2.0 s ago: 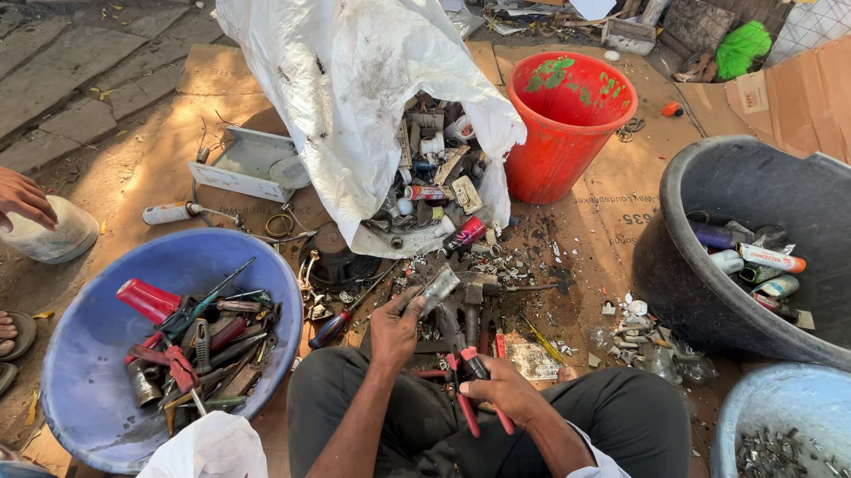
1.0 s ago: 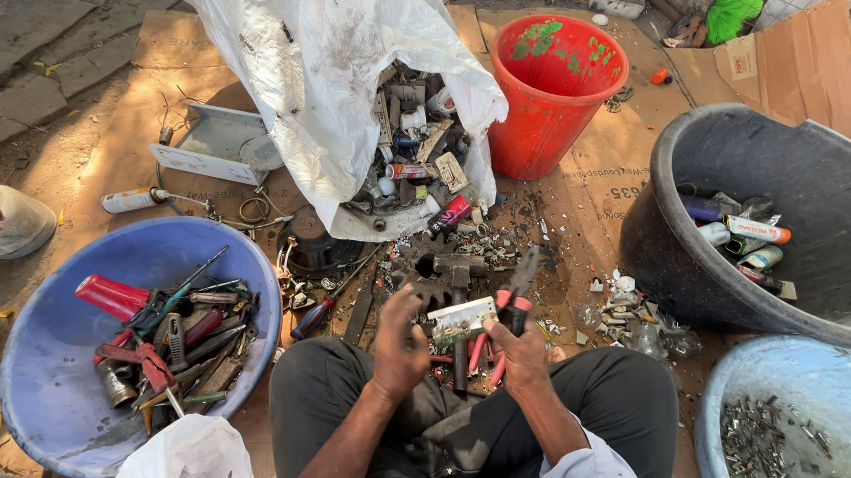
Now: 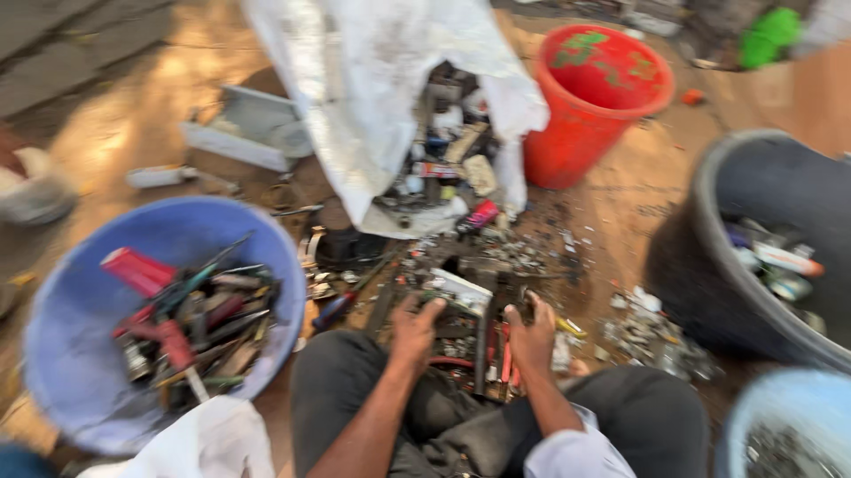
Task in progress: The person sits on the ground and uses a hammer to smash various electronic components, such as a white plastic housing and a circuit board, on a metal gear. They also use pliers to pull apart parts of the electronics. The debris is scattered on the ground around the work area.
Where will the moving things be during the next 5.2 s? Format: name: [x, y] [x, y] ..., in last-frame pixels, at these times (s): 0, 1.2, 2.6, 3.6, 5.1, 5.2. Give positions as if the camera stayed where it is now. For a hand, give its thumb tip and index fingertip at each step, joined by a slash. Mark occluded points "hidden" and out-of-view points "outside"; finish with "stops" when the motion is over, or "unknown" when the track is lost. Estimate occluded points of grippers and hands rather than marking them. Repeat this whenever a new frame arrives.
white plastic electronic housing: [459, 291] [438, 294] [445, 293] [446, 292] [447, 290] [438, 288]
red-handled pliers: [515, 340] [454, 331] stops
metal hammer with dark handle: [484, 328] [479, 305] [412, 259] [523, 254] [450, 287] [437, 275]
right hand: [509, 314]/[523, 295] [470, 336]/[482, 335] [468, 305]/[472, 288] [509, 303]/[509, 296] [472, 315]/[493, 308] [476, 313]/[493, 308]

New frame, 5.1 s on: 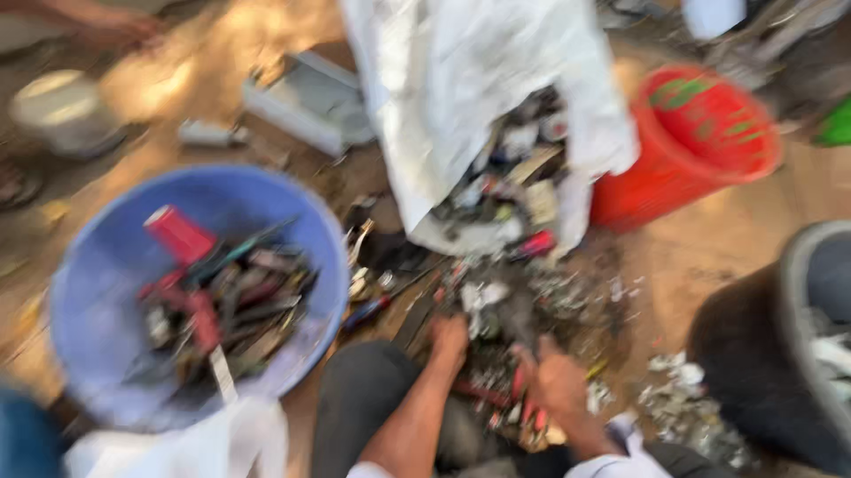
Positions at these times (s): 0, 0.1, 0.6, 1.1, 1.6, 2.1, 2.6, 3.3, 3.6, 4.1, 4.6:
white plastic electronic housing: [477, 300] [469, 296] [468, 302] [472, 295] [475, 296] [463, 288] [468, 278] [465, 273] [468, 275] [493, 300] [504, 329]
metal hammer with dark handle: [520, 323] [510, 308] [503, 314] [506, 323] [537, 318] [554, 301] [558, 328] [567, 327] stops
small circuit board: hidden hidden hidden hidden hidden hidden hidden [508, 287] [531, 320] hidden hidden
left hand: [462, 306]/[463, 309] [465, 303]/[460, 310] [465, 308]/[456, 310] [468, 303]/[464, 301] [470, 303]/[466, 304] [460, 291]/[456, 293] [460, 286]/[459, 284] [457, 284]/[453, 280] [460, 284]/[457, 282] [481, 306]/[481, 307] [489, 320]/[488, 310]
right hand: [512, 338]/[532, 334] [518, 339]/[533, 334] [512, 338]/[534, 333] [515, 347]/[533, 345] [530, 350]/[538, 343] [546, 341]/[557, 339] [539, 337]/[547, 344] [509, 289]/[509, 293] [549, 327]/[546, 321] [536, 342]/[533, 329] [538, 336]/[540, 322]

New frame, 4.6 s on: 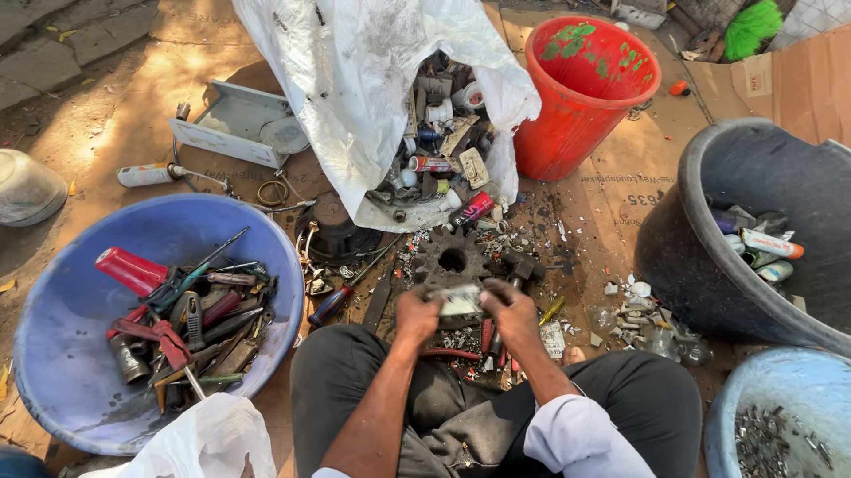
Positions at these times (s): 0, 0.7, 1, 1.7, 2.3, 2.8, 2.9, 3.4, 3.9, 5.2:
white plastic electronic housing: [459, 300] [435, 273] [429, 273] [430, 273] [430, 278] [429, 280] [426, 280] [426, 283] [425, 282] [439, 280]
red-handled pliers: [505, 352] [505, 352] [505, 352] [505, 352] [505, 352] [505, 352] [505, 352] [505, 352] [505, 352] [500, 332]
metal hammer with dark handle: [515, 285] [516, 291] [515, 287] [504, 250] [541, 253] [502, 242] [496, 257] [538, 258] [537, 258] [462, 306]
left hand: [443, 295]/[442, 287] [420, 274]/[410, 271] [418, 274]/[408, 269] [417, 278]/[408, 269] [417, 280]/[408, 275] [413, 285]/[407, 279] [413, 288]/[403, 279] [413, 287]/[404, 281] [413, 287]/[399, 276] [424, 280]/[420, 276]
right hand: [489, 299]/[490, 287] [502, 303]/[503, 306] [499, 298]/[499, 304] [491, 306]/[498, 293] [505, 313]/[503, 302] [492, 302]/[491, 296] [483, 308]/[491, 302] [498, 308]/[507, 293] [500, 312]/[505, 295] [490, 330]/[501, 341]

